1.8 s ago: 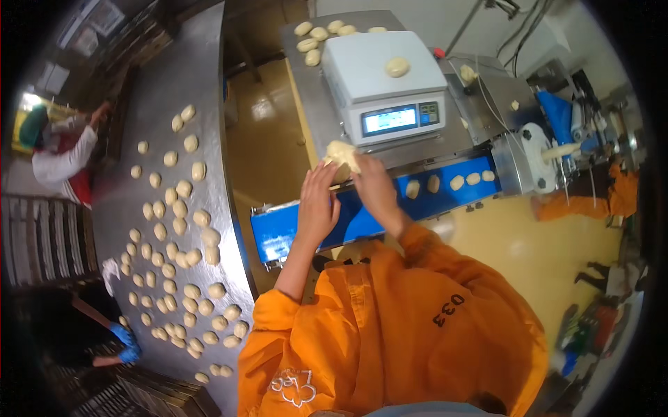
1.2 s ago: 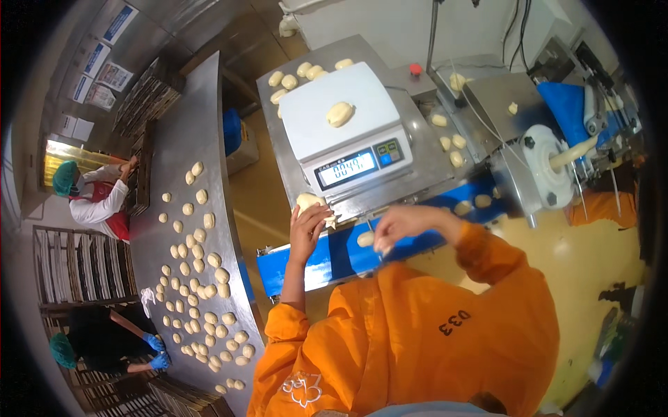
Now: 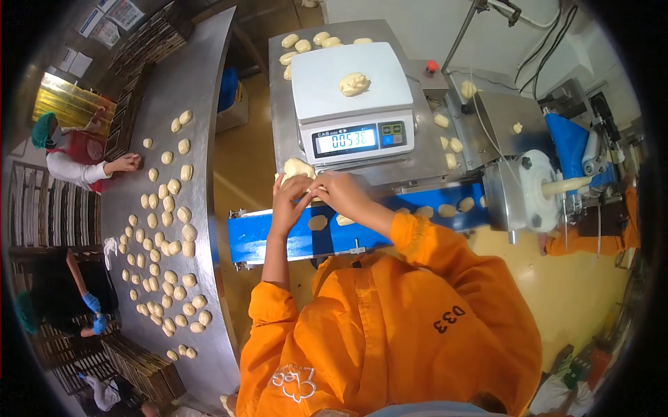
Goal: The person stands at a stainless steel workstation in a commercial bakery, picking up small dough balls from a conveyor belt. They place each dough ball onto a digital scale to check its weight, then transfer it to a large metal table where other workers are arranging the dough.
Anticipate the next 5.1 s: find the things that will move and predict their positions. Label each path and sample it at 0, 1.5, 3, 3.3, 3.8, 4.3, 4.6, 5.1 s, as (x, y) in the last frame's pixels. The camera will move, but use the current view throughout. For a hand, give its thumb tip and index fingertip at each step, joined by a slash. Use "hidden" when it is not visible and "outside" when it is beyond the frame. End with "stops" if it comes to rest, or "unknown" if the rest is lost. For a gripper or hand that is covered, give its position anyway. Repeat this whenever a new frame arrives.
oval dough ball: hidden hidden (310, 78) (316, 74) (325, 71) (434, 147) (425, 150) (425, 150)
oval dough ball: hidden hidden (383, 99) (376, 73) stops
oval dough ball: hidden hidden (294, 225) (283, 243) (271, 251) (251, 177) (293, 141) (289, 144)
oval dough ball: hidden hidden hidden (292, 256) (283, 266) (266, 185) (267, 153) (271, 105)
left hand: (312, 194)/(311, 184) (205, 340)/(208, 338) (300, 225)/(299, 221) (279, 241)/(286, 237) (266, 250)/(276, 246) (256, 174)/(261, 171) (301, 147)/(289, 135) (267, 93)/(271, 88)
right hand: (319, 190)/(314, 187) (266, 251)/(254, 242) (385, 101)/(377, 85) (327, 82)/(317, 68) (355, 52)/(330, 58) (434, 145)/(441, 133) (428, 113)/(432, 90) (379, 82)/(370, 72)

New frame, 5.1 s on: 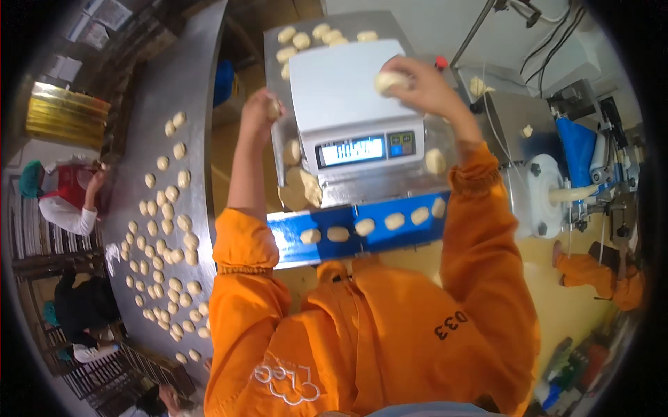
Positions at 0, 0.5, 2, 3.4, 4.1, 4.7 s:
oval dough ball: (392, 81) (355, 235) hidden hidden hidden hidden
oval dough ball: (310, 236) (297, 236) (154, 329) hidden hidden hidden
oval dough ball: hidden hidden hidden (326, 86) (332, 94) (431, 234)
oval dough ball: hidden hidden hidden (377, 225) (372, 65) (374, 70)
oval dough ball: hidden hidden hidden (337, 228) (384, 227) (363, 218)
left hand: (269, 95)/(274, 87) (297, 249)/(287, 228) (163, 317)/(150, 330) (340, 236)/(334, 220) (389, 237)/(381, 220) (366, 225)/(362, 212)
right hand: (394, 89)/(384, 77) (344, 245)/(344, 229) (248, 262)/(238, 254) (377, 227)/(376, 214) (351, 97)/(340, 79) (427, 231)/(428, 218)

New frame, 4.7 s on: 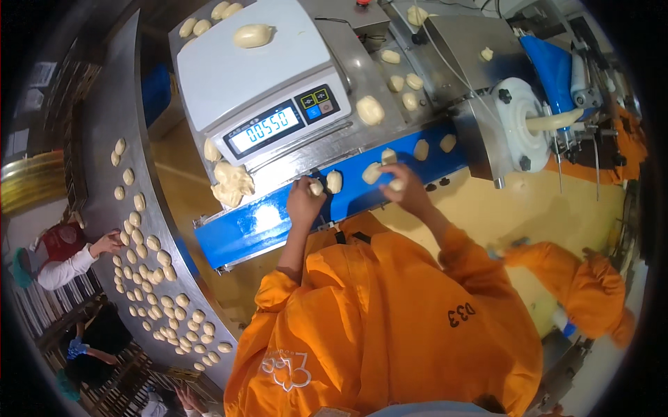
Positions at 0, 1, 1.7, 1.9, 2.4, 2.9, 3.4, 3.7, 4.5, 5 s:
oval dough ball: (397, 185) (381, 152) (149, 303) (135, 294) hidden hidden hidden hidden hidden hidden
oval dough ball: (315, 188) (262, 232) (220, 389) (201, 392) (152, 347) hidden hidden hidden hidden hidden
oval dough ball: (334, 181) (279, 235) hidden hidden hidden hidden hidden hidden hidden hidden
oval dough ball: hidden hidden hidden hidden hidden hidden hidden (409, 171) (413, 145) (379, 60)
left hand: (321, 194)/(312, 181) (275, 238)/(266, 217) (220, 387)/(217, 389) (201, 389)/(196, 389) (150, 347)/(149, 347) (133, 340)/(140, 343) (134, 344)/(127, 339) (181, 315)/(160, 303) (335, 161)/(333, 160) (372, 171)/(362, 166)
right hand: (386, 185)/(383, 171) (371, 163)/(365, 159) (147, 331)/(141, 327) (143, 319)/(135, 314) (102, 319)/(97, 305) (186, 285)/(188, 285) (277, 260)/(270, 251) (341, 192)/(353, 176) (402, 149)/(413, 137) (380, 43)/(345, 27)

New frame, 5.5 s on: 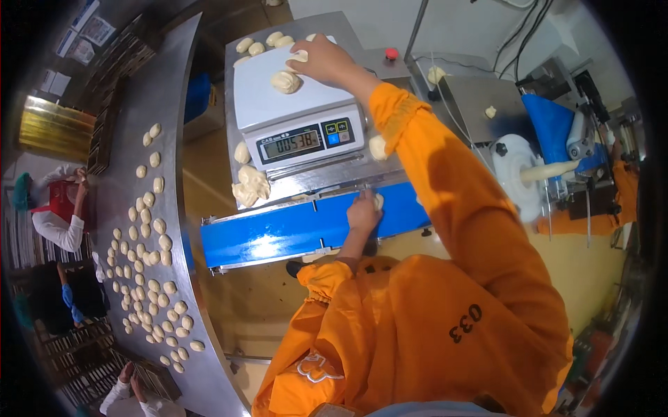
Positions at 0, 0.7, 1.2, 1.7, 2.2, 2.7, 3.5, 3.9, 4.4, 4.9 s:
oval dough ball: (300, 56) (466, 209) (437, 191) (409, 183) (196, 346) hidden hidden hidden hidden hidden
oval dough ball: (380, 202) (400, 203) (404, 209) (248, 299) (207, 372) (203, 382) (122, 343) hidden hidden hidden
oval dough ball: (378, 201) (410, 198) (401, 198) (247, 284) (197, 376) hidden hidden hidden hidden hidden
oval dough ball: hidden (451, 189) (447, 188) (326, 283) (206, 354) hidden hidden hidden hidden hidden
oval dough ball: hidden hidden hidden hidden hidden hidden hidden (308, 246) (366, 212) (463, 218)
left hand: (380, 212)/(371, 192) (413, 214)/(406, 200) (407, 217)/(405, 204) (251, 300)/(253, 280) (211, 368)/(205, 371) (202, 381)/(206, 385) (107, 340)/(111, 348) (76, 303)/(76, 299) (230, 254)/(222, 240) (391, 219)/(402, 208)
right hand: (290, 67)/(295, 54) (479, 211)/(460, 191) (425, 195)/(434, 187) (398, 185)/(402, 174) (199, 354)/(199, 349) (160, 353)/(153, 341) (230, 269)/(226, 265) (258, 282)/(258, 276) (365, 210)/(379, 198) (427, 219)/(433, 207)

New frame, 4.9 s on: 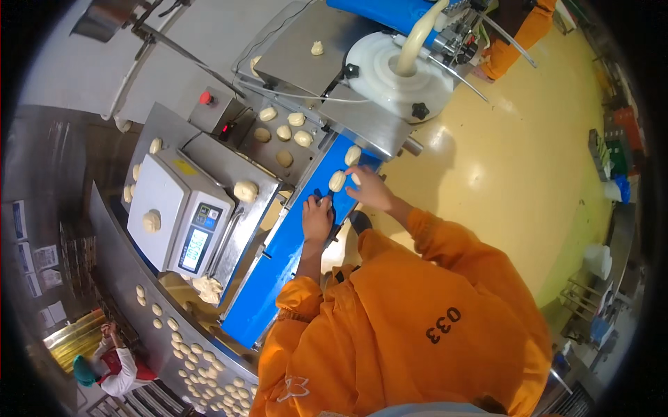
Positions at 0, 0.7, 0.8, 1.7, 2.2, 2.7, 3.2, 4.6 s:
oval dough ball: (151, 221) (151, 221) (151, 221) (151, 221) (151, 221) (149, 209) (156, 334) hidden
oval dough ball: (356, 178) (339, 162) (346, 180) (110, 244) (230, 286) hidden hidden hidden
oval dough ball: (337, 180) (324, 191) (308, 208) (139, 266) (249, 405) outside outside outside
left hand: (329, 212)/(328, 195) (329, 198)/(319, 191) (307, 209)/(308, 202) (139, 248)/(136, 244) (260, 404)/(245, 391) outside outside outside
right hand: (353, 187)/(349, 172) (339, 169)/(335, 167) (348, 182)/(339, 182) (121, 220)/(114, 205) (261, 226)/(246, 202) (166, 188)/(151, 178) (159, 332)/(150, 326) (223, 350)/(217, 350)

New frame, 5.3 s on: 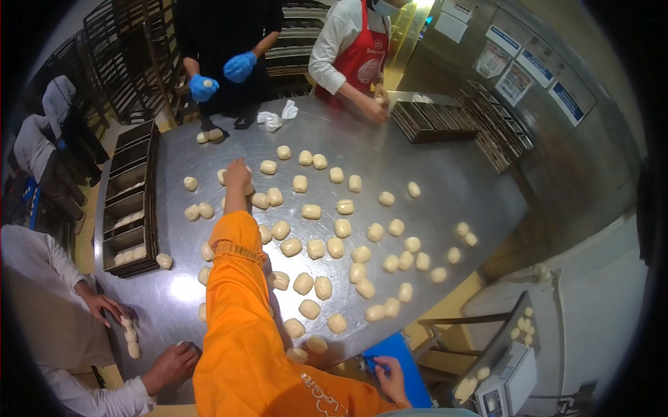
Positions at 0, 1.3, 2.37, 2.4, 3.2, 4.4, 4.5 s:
oval dough ball: hidden outside outside outside (407, 404) (410, 203) (414, 204)
oval dough ball: hidden outside hidden hidden (255, 380) (167, 235) (181, 220)
left hand: (245, 169)/(242, 162) outside outside outside (264, 388)/(261, 377) (171, 235)/(168, 224) (186, 221)/(184, 214)
right hand: (378, 367)/(378, 360) outside outside outside (421, 409)/(413, 387) (417, 203)/(427, 204) (432, 189)/(441, 189)

